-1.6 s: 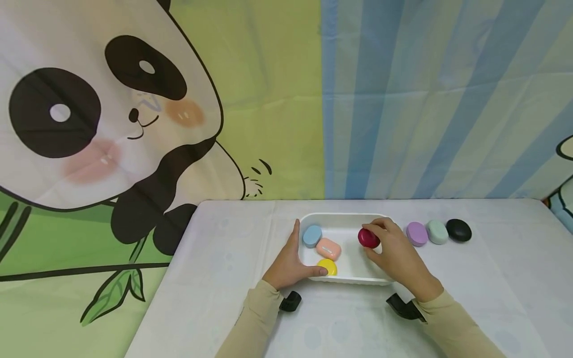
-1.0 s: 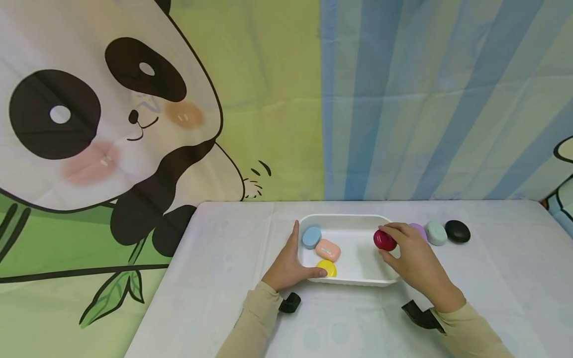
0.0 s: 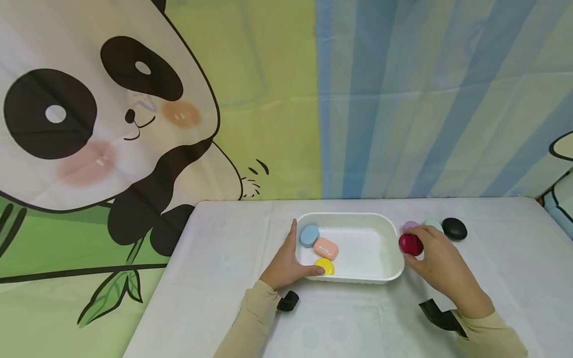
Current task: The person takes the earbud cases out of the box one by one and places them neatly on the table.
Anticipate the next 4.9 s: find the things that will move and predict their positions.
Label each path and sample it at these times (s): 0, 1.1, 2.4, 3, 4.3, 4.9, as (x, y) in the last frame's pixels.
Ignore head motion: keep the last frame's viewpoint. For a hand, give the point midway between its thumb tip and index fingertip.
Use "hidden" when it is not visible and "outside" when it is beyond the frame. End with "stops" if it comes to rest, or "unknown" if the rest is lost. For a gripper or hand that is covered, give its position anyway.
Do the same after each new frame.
red earbud case: (411, 244) (415, 255) (419, 258) stops
right hand: (405, 245) (413, 258) (406, 246) (376, 238) (323, 247) (314, 248)

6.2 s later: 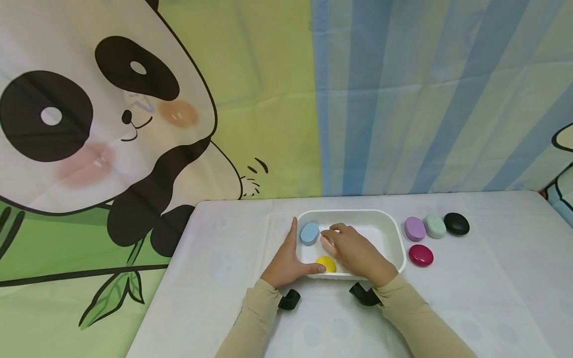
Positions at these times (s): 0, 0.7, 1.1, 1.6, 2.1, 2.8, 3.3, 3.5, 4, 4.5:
pink earbud case: (329, 245) (342, 239) (352, 237) (368, 235) (386, 237) (419, 243) (436, 246) (439, 247) stops
right hand: (320, 241) (338, 236) (349, 237) (366, 237) (386, 240) (418, 246) (434, 250) stops

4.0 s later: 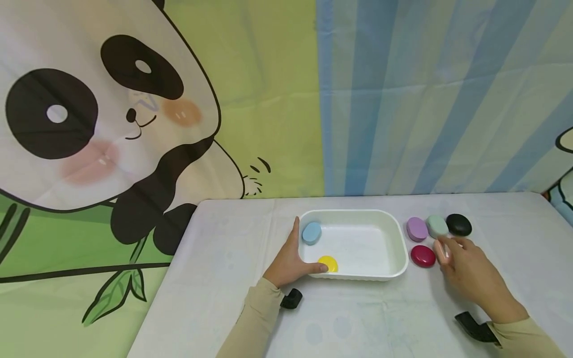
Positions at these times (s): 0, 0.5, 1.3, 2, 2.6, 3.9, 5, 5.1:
right hand: (441, 253) (439, 254) (430, 242) (386, 236) (351, 242) (319, 264) (325, 260) (326, 258)

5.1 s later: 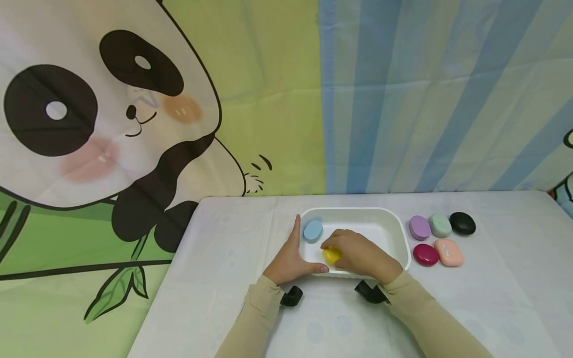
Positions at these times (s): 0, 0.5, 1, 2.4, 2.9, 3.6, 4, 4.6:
yellow earbud case: (332, 256) (341, 246) (359, 242) (412, 244) (433, 246) (459, 248) (469, 251) (471, 254)
right hand: (328, 257) (337, 250) (353, 247) (409, 248) (432, 252) (457, 253) (467, 253) (468, 256)

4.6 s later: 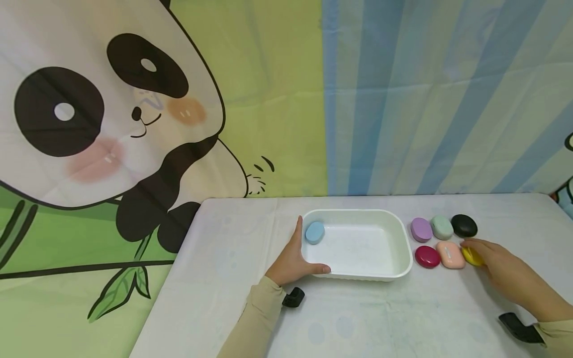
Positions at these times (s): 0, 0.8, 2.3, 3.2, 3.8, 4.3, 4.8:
right hand: (471, 258) (467, 253) (374, 232) (333, 234) (316, 239) (312, 240) (312, 245)

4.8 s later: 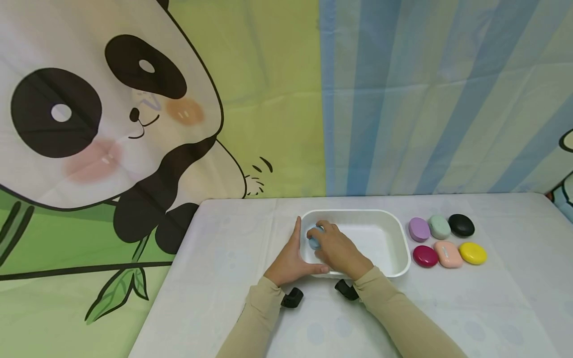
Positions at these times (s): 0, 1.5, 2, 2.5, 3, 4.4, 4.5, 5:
blue earbud case: (314, 237) (330, 236) (343, 235) (363, 238) (375, 243) (428, 272) (431, 275) (431, 284)
right hand: (311, 245) (325, 236) (339, 237) (356, 240) (369, 246) (423, 274) (423, 277) (426, 286)

